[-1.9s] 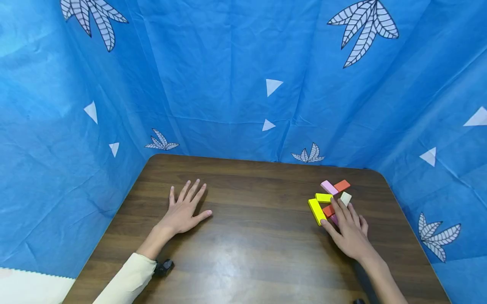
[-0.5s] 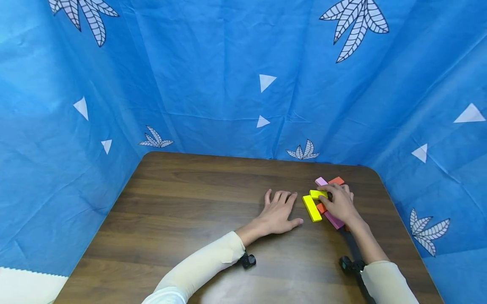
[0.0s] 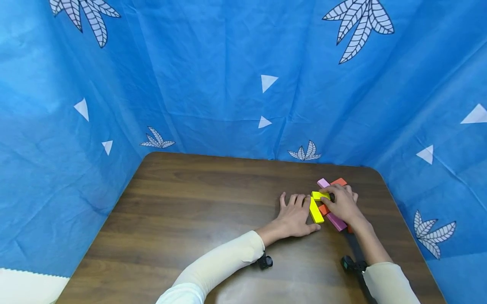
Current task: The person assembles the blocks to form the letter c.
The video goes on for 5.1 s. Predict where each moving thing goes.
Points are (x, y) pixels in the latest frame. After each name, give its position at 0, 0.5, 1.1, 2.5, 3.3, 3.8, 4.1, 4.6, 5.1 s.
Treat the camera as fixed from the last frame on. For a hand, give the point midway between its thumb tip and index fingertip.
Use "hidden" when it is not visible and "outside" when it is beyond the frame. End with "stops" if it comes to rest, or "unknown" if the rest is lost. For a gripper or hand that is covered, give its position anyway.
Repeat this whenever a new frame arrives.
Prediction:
long yellow block: (316, 210) (315, 208) (308, 208) (235, 206) (226, 206) stops
short yellow block: (320, 195) (320, 193) (319, 192) (291, 185) (274, 180) (267, 179) (261, 179) (252, 182) (243, 186)
left hand: (316, 211) (315, 210) (309, 209) (233, 205) (224, 210) stops
right hand: (322, 196) (322, 196) (321, 195) (293, 186) (276, 180) (269, 179) (263, 179) (254, 182) (244, 187)

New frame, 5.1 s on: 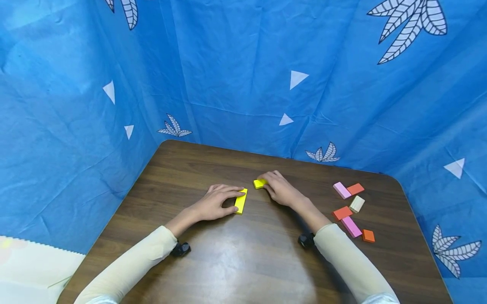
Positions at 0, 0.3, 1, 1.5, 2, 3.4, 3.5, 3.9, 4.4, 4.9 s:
short yellow block: (260, 182) (255, 183) (250, 183) (248, 183) hidden (250, 181) stops
right hand: (260, 183) (255, 184) (249, 184) (248, 183) unknown

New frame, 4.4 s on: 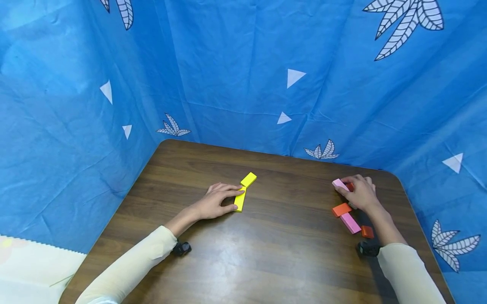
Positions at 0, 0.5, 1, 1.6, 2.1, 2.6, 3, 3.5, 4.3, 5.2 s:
light pink block: (340, 186) (340, 186) (337, 185) (324, 189) (308, 194) (296, 200) (285, 204) (274, 209) (256, 218) (244, 219)
right hand: (342, 185) (341, 186) (338, 185) (324, 189) (307, 195) (294, 202) (283, 207) (271, 212) (253, 222) (241, 223)

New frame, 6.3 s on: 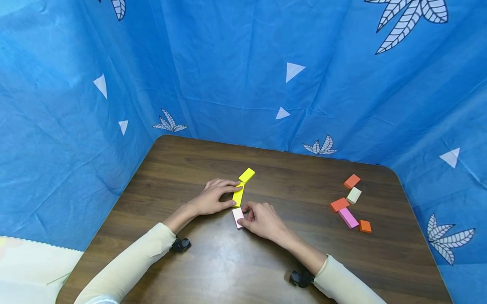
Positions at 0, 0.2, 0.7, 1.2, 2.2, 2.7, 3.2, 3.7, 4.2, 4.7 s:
bright pink block: (348, 218) (348, 218) (348, 218) (348, 218) (348, 218) (350, 216) (350, 216) (344, 210) (331, 199) (322, 187)
right hand: (240, 220) (239, 220) (238, 219) (249, 214) (342, 214) (350, 217) (351, 217) (344, 209) (331, 200) (321, 188)

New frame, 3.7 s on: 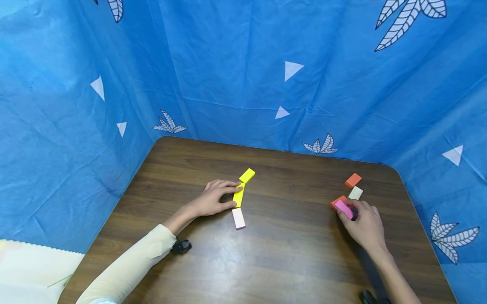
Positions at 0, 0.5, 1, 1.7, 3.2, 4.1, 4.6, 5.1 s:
bright pink block: (345, 210) (332, 200) (322, 187) (305, 178) (279, 170) (267, 168) (261, 167) (259, 168)
right hand: (344, 210) (331, 200) (321, 189) (305, 178) (279, 170) (266, 168) (260, 168) (258, 168)

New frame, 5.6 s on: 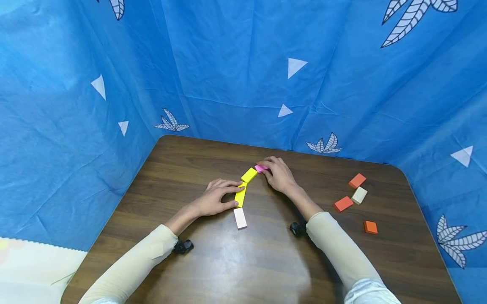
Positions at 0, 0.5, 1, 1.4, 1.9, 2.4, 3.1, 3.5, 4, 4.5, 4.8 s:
red-orange rectangular block: (344, 203) (344, 203) (344, 203) (344, 203) (343, 204) (340, 202) (326, 204) (318, 207) (300, 214) (290, 220) (281, 222)
right hand: (259, 168) (272, 166) (303, 178) (337, 195) (345, 206) (341, 205) (327, 207) (319, 212) (303, 220) (290, 227) (281, 228)

